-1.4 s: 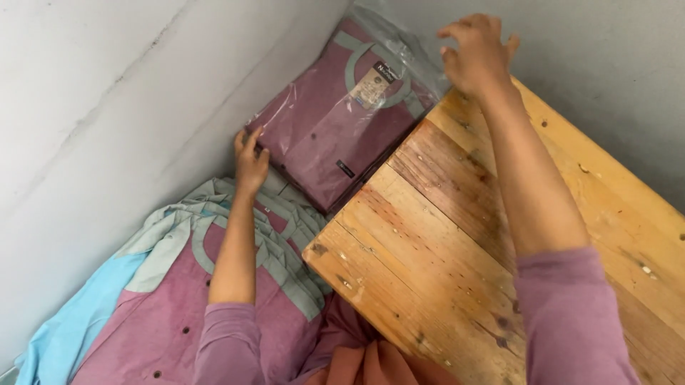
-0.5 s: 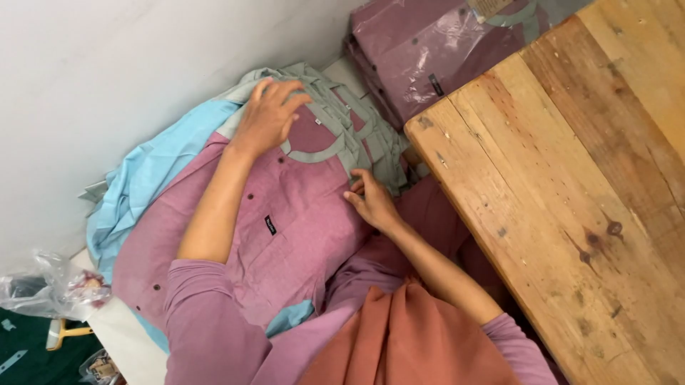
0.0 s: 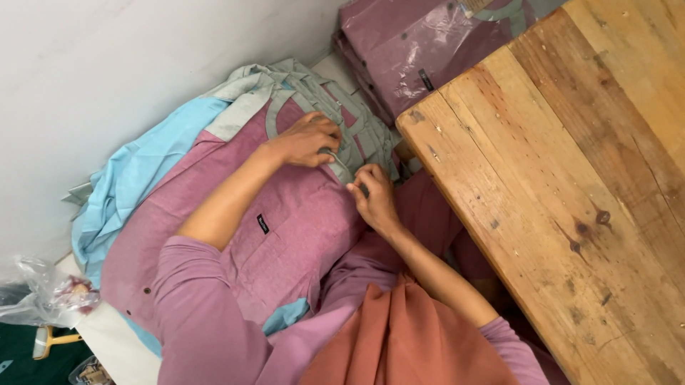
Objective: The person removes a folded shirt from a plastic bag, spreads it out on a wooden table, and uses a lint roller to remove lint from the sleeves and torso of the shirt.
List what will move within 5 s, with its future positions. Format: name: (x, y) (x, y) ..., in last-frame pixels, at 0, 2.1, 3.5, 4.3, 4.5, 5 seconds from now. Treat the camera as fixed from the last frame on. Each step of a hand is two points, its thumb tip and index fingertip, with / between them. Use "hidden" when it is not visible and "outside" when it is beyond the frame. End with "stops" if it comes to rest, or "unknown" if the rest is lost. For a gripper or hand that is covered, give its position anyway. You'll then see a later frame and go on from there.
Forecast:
pink long-sleeved shirt with grey trim: (262, 219) (536, 101) (512, 134) (507, 122) (509, 123) (493, 124)
left hand: (336, 161)/(334, 154) outside (627, 15)/(631, 12) (622, 8)/outside (629, 8)/outside (615, 6)/outside
right hand: (348, 186)/(356, 188) outside outside outside outside outside

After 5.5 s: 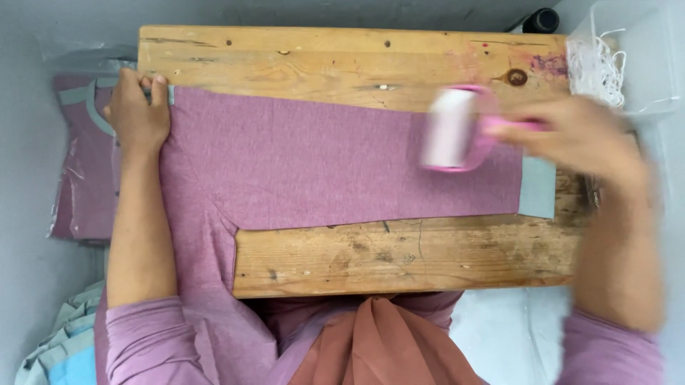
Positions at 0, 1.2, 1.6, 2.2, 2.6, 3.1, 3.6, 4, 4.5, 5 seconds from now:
pink lint roller: (468, 129) (308, 195) (542, 188) (280, 118) (541, 159) (276, 168) (456, 132) (188, 108) (237, 105) (458, 132)
right hand: (481, 133)/(487, 143) (324, 189)/(349, 200) (553, 177)/(588, 204) (297, 116)/(322, 131) (549, 150)/(578, 176) (305, 168)/(317, 176) (483, 135)/(504, 157) (205, 105)/(233, 121) (246, 99)/(266, 110) (477, 130)/(473, 144)

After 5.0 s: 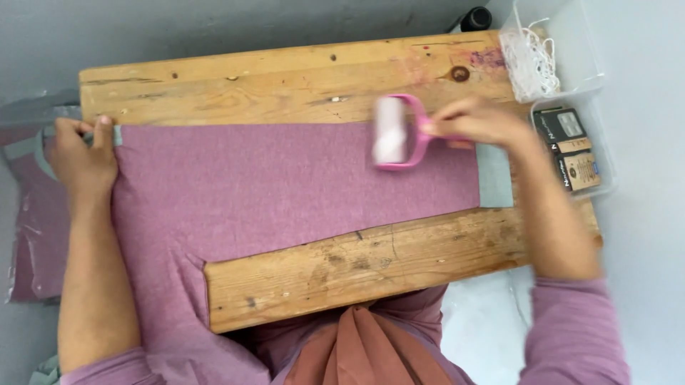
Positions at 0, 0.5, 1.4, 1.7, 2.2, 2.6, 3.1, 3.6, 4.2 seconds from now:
pink lint roller: (407, 130) (332, 127) (174, 212) (302, 189) (355, 182) (261, 220) (387, 148) (227, 145) (394, 138)
right hand: (423, 127)/(423, 140) (350, 123)/(358, 134) (197, 200)/(223, 209) (316, 187)/(326, 195) (374, 183)/(403, 193) (275, 217)/(308, 221) (401, 152)/(436, 167) (245, 142)/(270, 153) (406, 141)/(445, 151)

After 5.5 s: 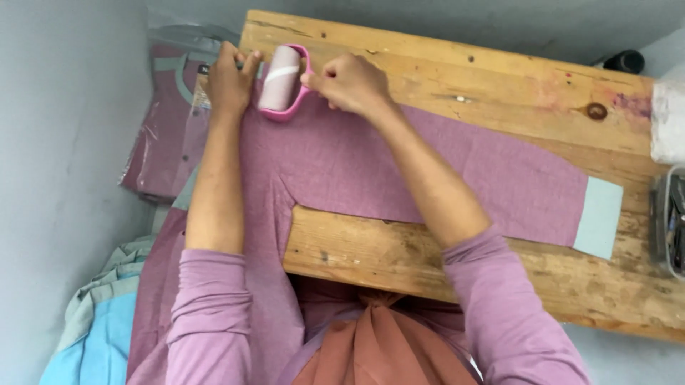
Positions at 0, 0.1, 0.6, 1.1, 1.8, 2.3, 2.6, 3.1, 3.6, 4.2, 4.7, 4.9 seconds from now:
pink long-sleeved shirt with grey trim: (296, 157) (295, 157) (293, 161) (295, 159) (289, 156) (288, 156) (285, 155) (283, 156) (287, 157) (293, 156) (295, 154) (286, 154)
pink lint roller: (291, 82) (282, 76) (292, 71) (622, 195) (485, 187) (627, 180) (617, 185) (609, 168) (662, 226) (386, 100) (491, 182) (341, 177)
right hand: (306, 78)/(334, 99) (305, 76)/(324, 94) (326, 79)/(347, 98) (634, 194)/(643, 216) (445, 181)/(464, 202) (597, 185)/(600, 216) (564, 182)/(575, 216) (537, 158)/(548, 188) (630, 213)/(656, 255) (385, 105)/(407, 125) (470, 182)/(501, 198) (333, 169)/(360, 183)

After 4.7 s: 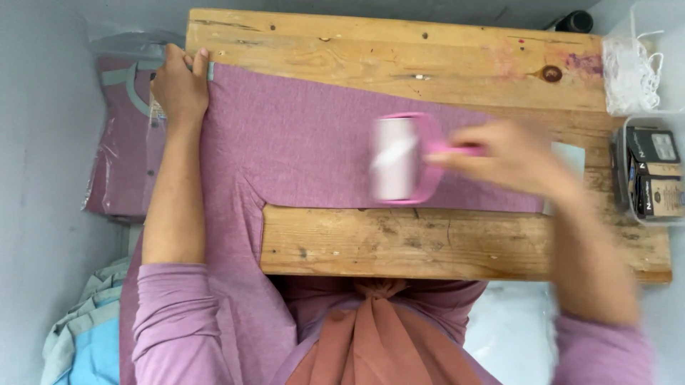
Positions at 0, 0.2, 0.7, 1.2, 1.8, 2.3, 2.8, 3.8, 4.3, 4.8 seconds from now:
pink long-sleeved shirt with grey trim: (261, 155) (252, 157) (259, 156) (277, 232) (331, 293) (330, 302) (332, 297) (423, 321) (395, 273) (463, 278)
pink lint roller: (415, 157) (283, 172) (568, 222) (676, 178) (677, 243) stops
left hand: (202, 50)/(190, 68) (204, 50)/(192, 67) (201, 52)/(190, 70) (191, 128)/(212, 141) (468, 310)/(454, 304) (288, 286)/(276, 279) (253, 205)/(255, 193) (269, 324)/(260, 321) (296, 207)/(297, 207) (258, 241)/(252, 248)
right hand: (430, 161)/(463, 173) (294, 165)/(324, 176) (580, 220)/(578, 237) (660, 203)/outside (453, 218)/(434, 201) (428, 195)/(436, 193) (538, 306)/(524, 307) outside (452, 227)/(470, 208) outside

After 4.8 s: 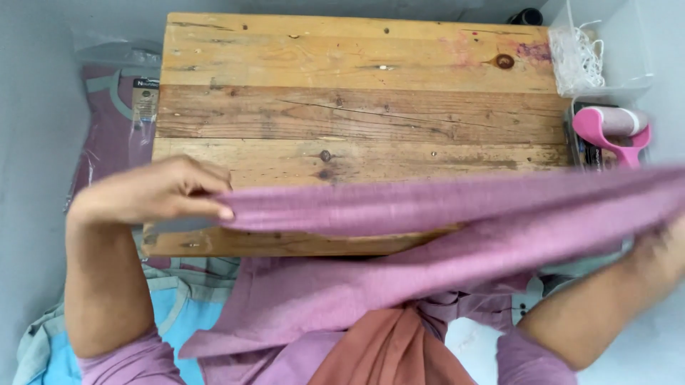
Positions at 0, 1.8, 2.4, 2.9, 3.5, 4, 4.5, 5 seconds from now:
pink long-sleeved shirt with grey trim: (428, 246) (424, 197) (419, 191) (415, 190) (412, 199) (412, 203) (414, 202) (406, 202)
pink lint roller: (615, 137) (607, 135) (203, 132) (475, 179) (259, 106) (496, 131) (348, 106) (462, 109)
left hand: (230, 214)/(226, 223) (163, 103)/(150, 112) (156, 95)/(156, 107) (157, 96)/(156, 109) (164, 101)/(157, 113) (154, 97)/(145, 114) (152, 98)/(141, 111) (146, 92)/(132, 109)
right hand: (654, 186)/(662, 191) (611, 165)/(614, 170) (227, 140)/(246, 147) (497, 175)/(498, 187) (281, 106)/(291, 117) (502, 117)/(534, 147) (363, 103)/(376, 119) (476, 103)/(492, 124)

